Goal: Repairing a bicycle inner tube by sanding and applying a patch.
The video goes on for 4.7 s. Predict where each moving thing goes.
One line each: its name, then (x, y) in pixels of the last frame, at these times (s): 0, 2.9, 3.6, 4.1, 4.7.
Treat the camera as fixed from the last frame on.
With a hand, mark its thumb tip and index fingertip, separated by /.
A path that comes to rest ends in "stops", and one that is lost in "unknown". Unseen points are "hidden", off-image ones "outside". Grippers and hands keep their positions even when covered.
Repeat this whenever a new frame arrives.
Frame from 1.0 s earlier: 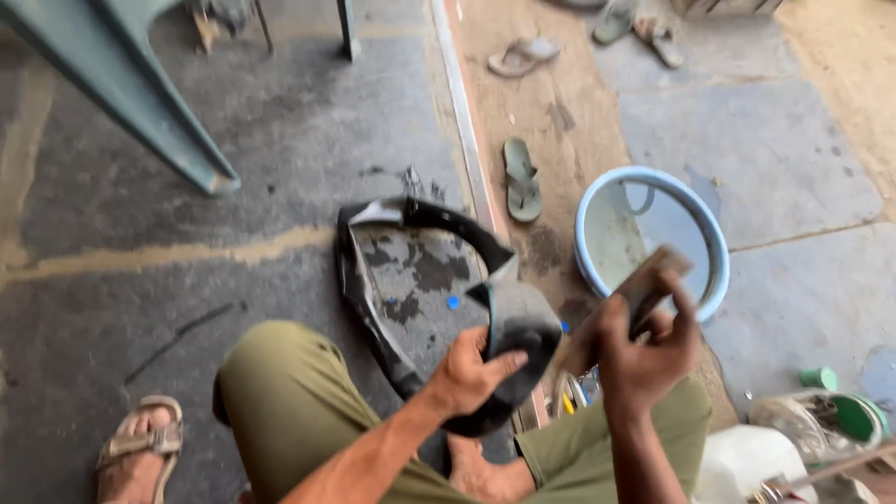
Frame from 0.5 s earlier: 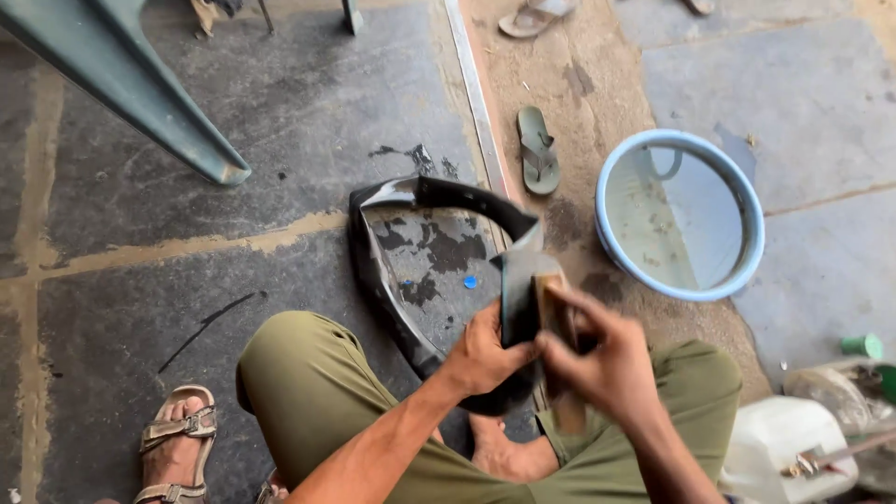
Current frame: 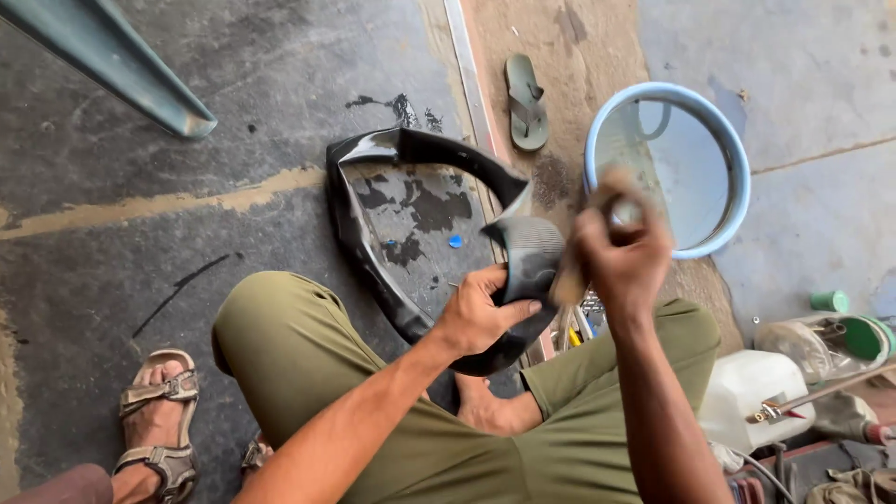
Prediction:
black rubber inner tube: (529, 252) (567, 274) (526, 260) (515, 242) (521, 257)
wooden sanding block with sandpaper: (594, 238) (606, 267) (621, 255) (545, 304) (631, 234)
right hand: (589, 230)/(612, 218) (633, 257)/(602, 221) (615, 246)/(628, 219) (533, 313)/(538, 266) (622, 230)/(664, 196)

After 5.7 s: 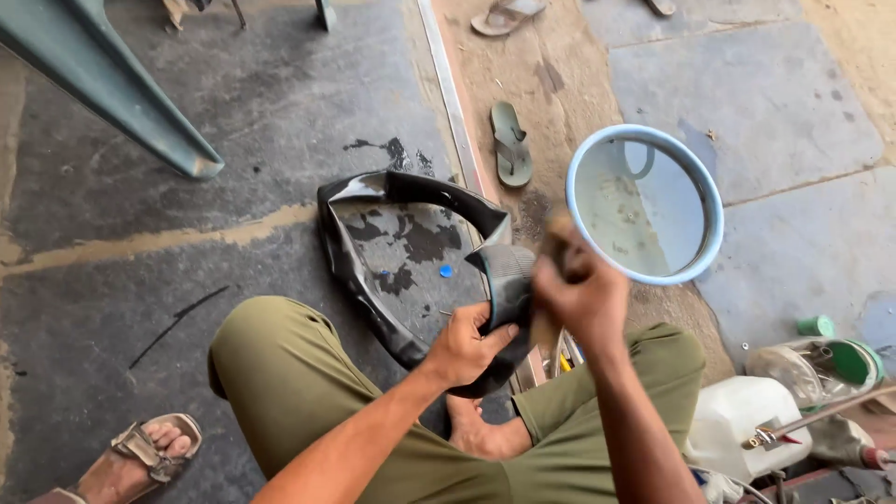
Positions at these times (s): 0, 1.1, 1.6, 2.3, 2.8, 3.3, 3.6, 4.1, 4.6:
black rubber inner tube: (508, 274) (498, 276) (517, 292) (517, 287) (512, 283) (505, 281) (497, 280) (504, 288) (512, 290)
wooden sanding block with sandpaper: (553, 273) (539, 277) (622, 261) (599, 263) (604, 292) (549, 324) (536, 342) (571, 305) (587, 252)
left hand: (515, 334)/(509, 333) (514, 344)/(518, 319) (517, 343)/(528, 315) (518, 343)/(518, 327) (510, 340)/(520, 318) (515, 346)/(519, 330) (511, 337)/(520, 318) (519, 326)/(514, 303) (521, 333)/(520, 335)
right hand: (538, 272)/(549, 237) (525, 278)/(540, 258) (586, 254)/(616, 226) (569, 254)/(587, 251) (591, 291)/(621, 276) (540, 301)/(554, 280) (546, 307)/(562, 287) (582, 289)/(582, 262) (559, 263)/(581, 265)

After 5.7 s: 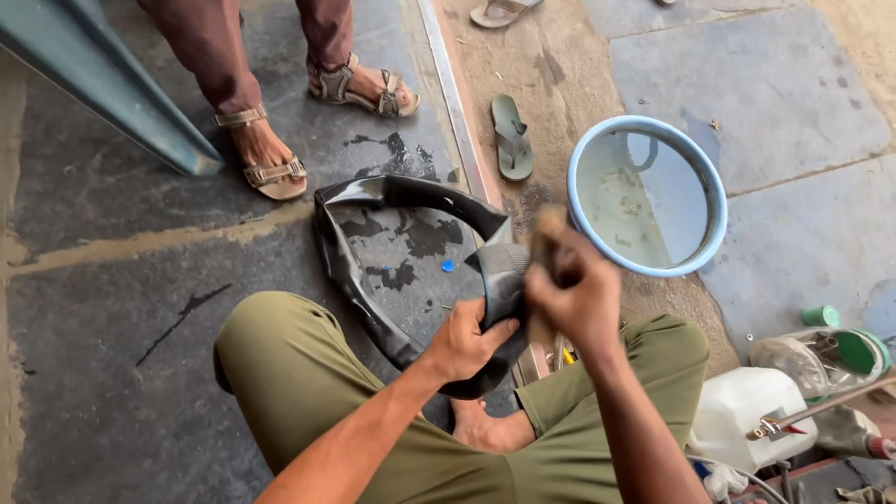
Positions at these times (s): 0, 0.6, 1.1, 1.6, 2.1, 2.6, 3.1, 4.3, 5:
black rubber inner tube: (503, 274) (513, 280) (498, 282) (525, 282) (507, 287) (490, 278) (504, 279) (524, 274) (532, 258)
wooden sanding block with sandpaper: (546, 269) (592, 287) (538, 331) (585, 258) (576, 292) (520, 333) (550, 268) (616, 255) (547, 295)
left hand: (514, 324)/(509, 324) (515, 327)/(516, 320) (516, 337)/(519, 330) (529, 341)/(520, 322) (512, 328)/(517, 303) (510, 322)/(511, 306) (514, 330)/(514, 308) (525, 322)/(527, 294) (522, 315)/(520, 297)
right hand: (537, 276)/(548, 259) (586, 282)/(608, 268) (531, 319)/(531, 280) (573, 253)/(596, 224) (563, 282)/(590, 256) (509, 339)/(512, 290) (544, 253)/(555, 216) (593, 258)/(622, 226) (540, 333)/(551, 291)

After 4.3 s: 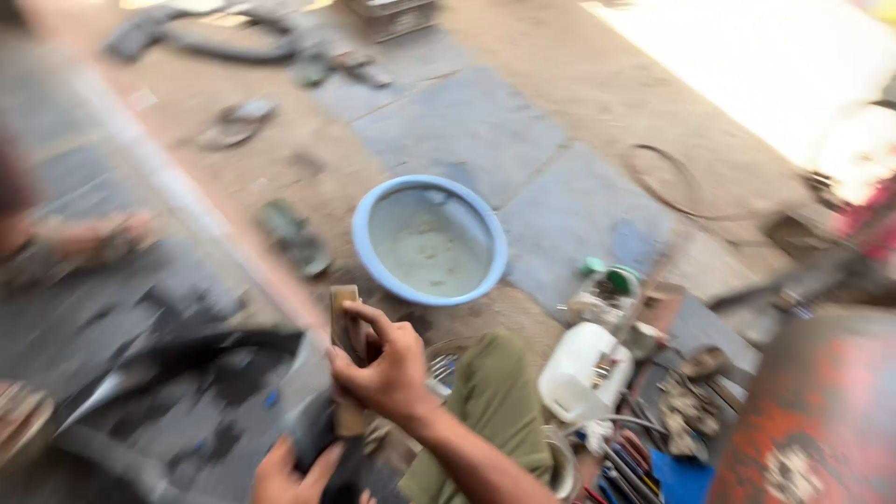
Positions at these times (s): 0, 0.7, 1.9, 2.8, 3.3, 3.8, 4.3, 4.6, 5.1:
black rubber inner tube: (308, 403) (300, 388) (271, 452) (289, 436) (292, 432) (275, 419) (283, 417) (281, 425) (294, 422)
wooden sanding block with sandpaper: (347, 350) (311, 425) (328, 468) (339, 373) (350, 397) (329, 480) (309, 399) (339, 466) (319, 394)
left hand: (334, 448)/(324, 419) (320, 448)/(312, 431) (315, 486)/(321, 461) (320, 481)/(313, 466) (315, 475)/(311, 458) (321, 472)/(314, 467) (327, 476)/(310, 475) (329, 478)/(310, 465) (330, 480)/(314, 467)
right hand: (330, 365)/(337, 324) (326, 464)/(310, 421) (310, 465)/(293, 422) (328, 370)/(345, 362) (351, 384)/(361, 342) (323, 440)/(323, 416) (292, 392)/(300, 370) (319, 463)/(302, 427) (305, 381)/(309, 344)

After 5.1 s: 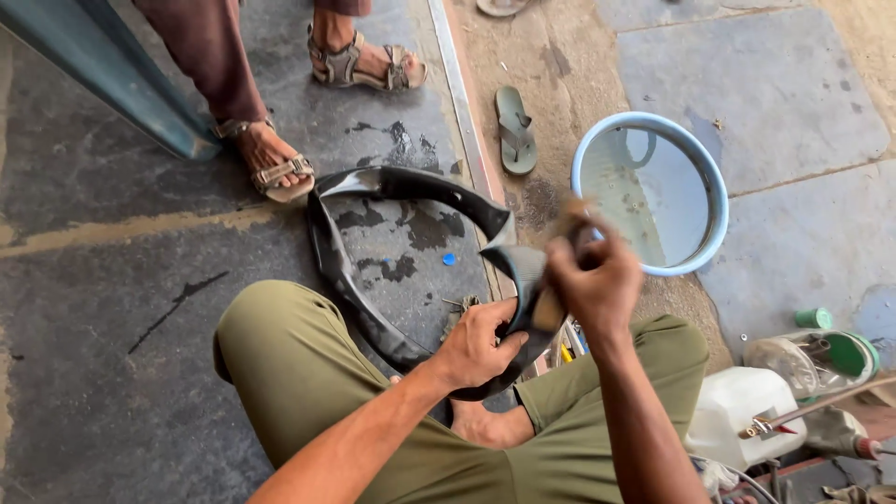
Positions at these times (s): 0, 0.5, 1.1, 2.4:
black rubber inner tube: (522, 272) (513, 276) (502, 270) (521, 283)
wooden sanding block with sandpaper: (560, 266) (625, 263) (532, 331) (589, 248)
left hand: (521, 335)/(515, 316) (515, 322)/(513, 288) (519, 323)/(514, 325) (529, 332)/(524, 329)
right hand: (558, 247)/(580, 220) (645, 250)/(639, 221) (537, 303)/(541, 269) (577, 243)/(606, 210)

